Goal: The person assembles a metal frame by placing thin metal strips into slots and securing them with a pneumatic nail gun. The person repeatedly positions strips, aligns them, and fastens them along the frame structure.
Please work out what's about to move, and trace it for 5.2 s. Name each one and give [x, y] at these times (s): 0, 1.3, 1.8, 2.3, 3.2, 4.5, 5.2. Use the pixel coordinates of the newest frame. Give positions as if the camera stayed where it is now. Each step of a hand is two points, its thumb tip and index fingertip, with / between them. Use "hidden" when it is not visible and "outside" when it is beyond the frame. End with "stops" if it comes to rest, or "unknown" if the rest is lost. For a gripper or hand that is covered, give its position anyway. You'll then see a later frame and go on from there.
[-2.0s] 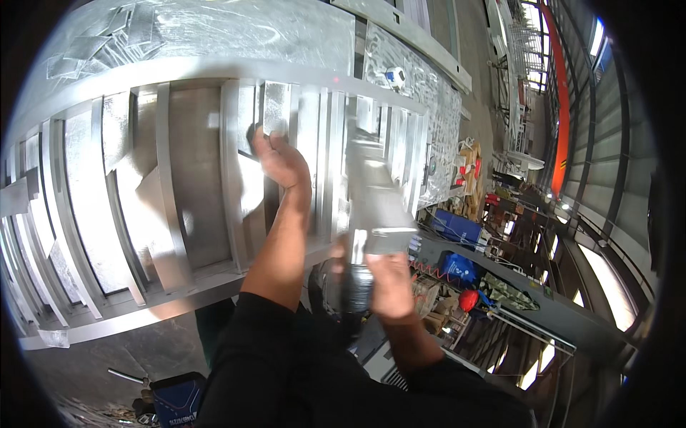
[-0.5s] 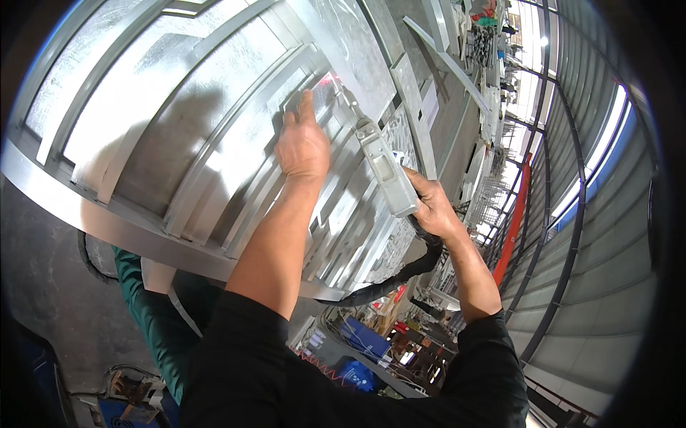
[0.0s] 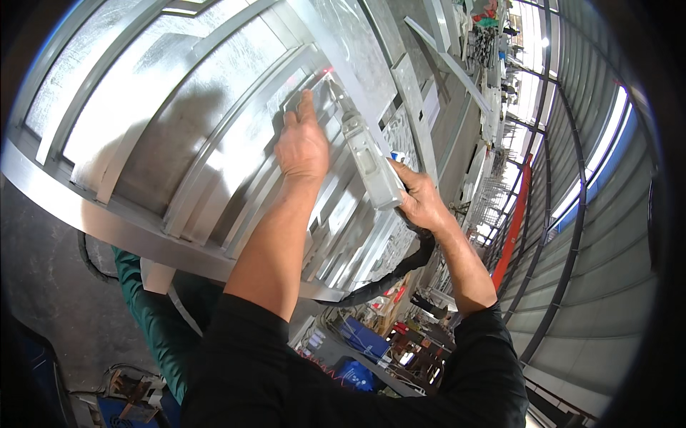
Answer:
handheld silver welding gun: [371, 164] [370, 155] [364, 156] [359, 158] [337, 299] [221, 305] [243, 217]
left hand: [309, 125]/[302, 93] [310, 126]/[301, 92] [319, 134]/[299, 93] [305, 126]/[299, 91] [298, 123]/[282, 93] [308, 120]/[300, 130] [314, 119]/[305, 130]
right hand: [385, 192]/[384, 159] [383, 182]/[379, 155] [380, 181]/[377, 156] [376, 184]/[376, 160] [332, 331]/[325, 318] [195, 332]/[209, 306] [222, 249]/[238, 235]

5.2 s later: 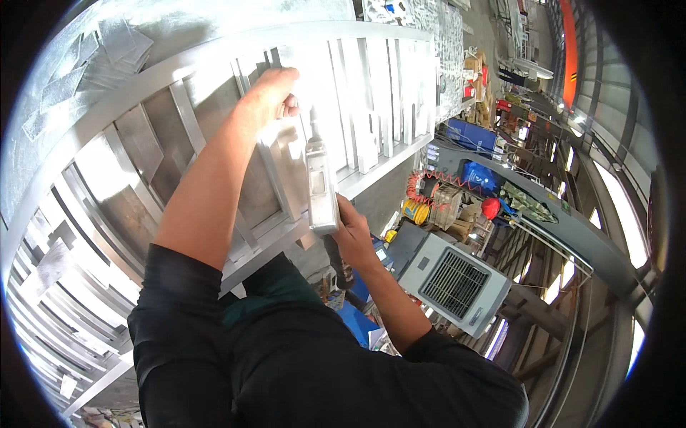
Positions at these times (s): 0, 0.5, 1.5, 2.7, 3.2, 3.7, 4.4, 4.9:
handheld silver welding gun: [320, 184] [318, 166] [311, 169] [340, 129] [329, 132] [325, 135] [339, 122] [343, 119]
left hand: [300, 74]/[303, 80] [302, 52]/[300, 77] [255, 75]/[254, 78] [242, 54]/[243, 61] [216, 87]/[201, 87] [226, 83]/[202, 88] [425, 182]/[425, 168] [471, 425]/[468, 417]
right hand: [325, 215]/[326, 192] [320, 199]/[316, 179] [315, 201]/[317, 181] [327, 157]/[346, 144] [319, 161]/[341, 142] [314, 166]/[338, 144] [318, 154]/[338, 139] [334, 137]/[353, 128]

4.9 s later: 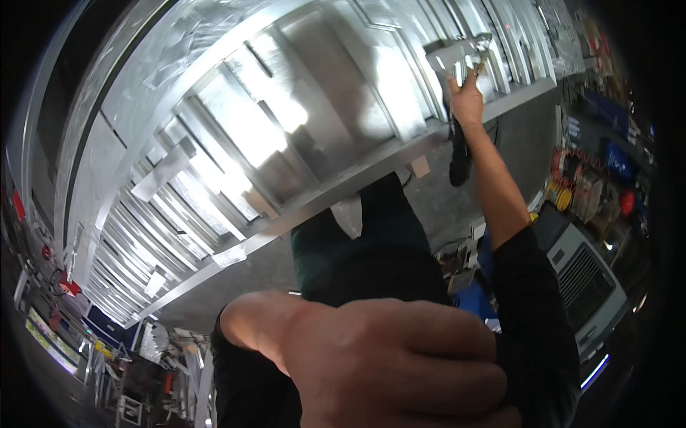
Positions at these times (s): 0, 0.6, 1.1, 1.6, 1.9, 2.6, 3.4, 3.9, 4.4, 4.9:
handheld silver welding gun: [454, 58] [457, 51] [458, 51] [446, 50] [443, 49] [463, 53] [337, 95] [338, 90] [338, 90] [345, 89]
flat metal strip with angled end: hidden hidden hidden hidden [159, 168] [177, 152] [220, 192] [233, 203] [227, 210] [147, 205]
flat metal strip with angled end: [163, 171] [163, 171] [163, 171] [163, 171] [168, 166] [173, 157] [218, 197] [237, 208] [234, 214] [211, 231]
left hand: outside/[498, 422] [174, 226]/[175, 212] [200, 221]/[199, 217] [199, 210]/[199, 208] [154, 188]/[140, 180] [161, 179]/[155, 150] [226, 207]/[215, 191] [236, 219]/[229, 207] [227, 220]/[222, 213] [152, 217]/[152, 201]
right hand: [448, 74]/[468, 68] [452, 67]/[472, 65] [451, 69]/[470, 66] [438, 71]/[460, 67] [435, 71]/[450, 72] [457, 71]/[475, 67] [332, 124]/[358, 105] [334, 119]/[360, 101] [334, 116]/[362, 98] [342, 115]/[368, 96]

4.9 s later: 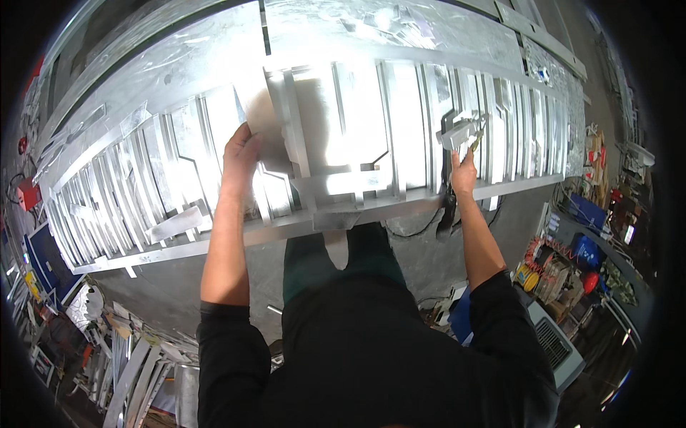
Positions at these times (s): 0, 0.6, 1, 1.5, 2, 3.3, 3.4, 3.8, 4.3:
handheld silver welding gun: [459, 134] [466, 137] [468, 132] [478, 134] [490, 135] [447, 174] [435, 181] [276, 170] [262, 140]
flat metal strip with angled end: [260, 120] [286, 118] [286, 114] [297, 108] [303, 100] [306, 103] [308, 105] [318, 103] [316, 102]
left hand: [261, 136]/[266, 121] [282, 128]/[280, 119] [283, 122]/[280, 113] [297, 118]/[292, 106] [302, 115]/[296, 104] [303, 115]/[299, 106] [304, 115]/[299, 106] [314, 119]/[321, 117] [322, 150]/[334, 148]
right hand: [453, 150]/[468, 146] [460, 151]/[475, 147] [460, 147]/[475, 144] [470, 147]/[483, 145] [482, 147]/[492, 147] [440, 202]/[445, 188] [426, 216]/[432, 195] [264, 206]/[275, 190] [254, 168]/[274, 151]

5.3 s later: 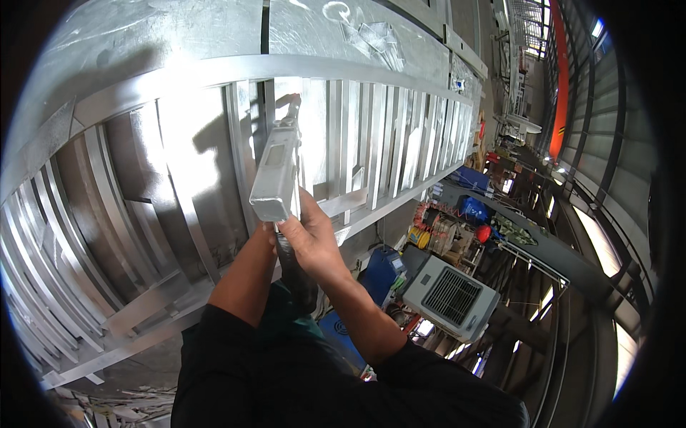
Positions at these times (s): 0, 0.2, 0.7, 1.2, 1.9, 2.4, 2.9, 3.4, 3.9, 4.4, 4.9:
handheld silver welding gun: [275, 171] [273, 171] [270, 172] [271, 177] [300, 254] [295, 282] [300, 267] [298, 259] [295, 256] [291, 259] [294, 263]
flat metal strip with angled end: [287, 116] [286, 116] [285, 117] [286, 118] [286, 120] [288, 128] stops
left hand: [301, 173]/[305, 170] [301, 175]/[304, 171] [297, 172]/[300, 167] [289, 161]/[292, 155] [288, 144]/[276, 132] [292, 123]/[274, 120] [299, 124]/[282, 122] [301, 126]/[281, 127] stops
right hand: [279, 215]/[277, 190] [275, 213]/[275, 187] [275, 213]/[276, 187] [274, 217]/[278, 190] [300, 296]/[310, 253] [304, 315]/[307, 280] [300, 296]/[303, 267] [298, 291]/[300, 263] [297, 289]/[298, 263] [293, 290]/[293, 266] [294, 296]/[294, 271]

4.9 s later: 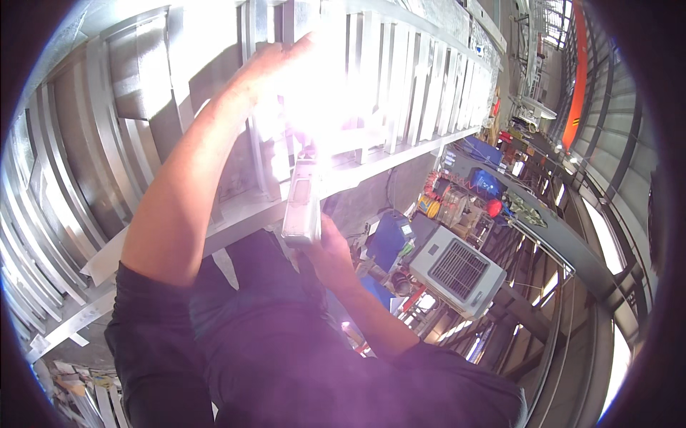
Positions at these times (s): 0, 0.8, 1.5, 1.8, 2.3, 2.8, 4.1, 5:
handheld silver welding gun: [303, 199] [521, 122] [412, 53] [389, 39] [385, 40] [378, 41] [431, 112] [409, 100]
flat metal strip with angled end: [303, 56] [302, 41] [309, 12] [300, 5] [298, 5] [291, 10] [276, 57] [276, 57]
left hand: [321, 41]/[296, 59] [298, 53]/[289, 46] [294, 45]/[298, 40] [295, 46]/[300, 41] [292, 45]/[294, 39] [294, 34]/[292, 48] [266, 60]/[259, 34] [249, 71]/[238, 42]
right hand: [302, 237]/[304, 210] [517, 161]/[501, 125] [431, 76]/[421, 64] [410, 66]/[398, 45] [404, 67]/[394, 46] [401, 65]/[390, 46] [423, 129]/[433, 119] [413, 132]/[422, 118]

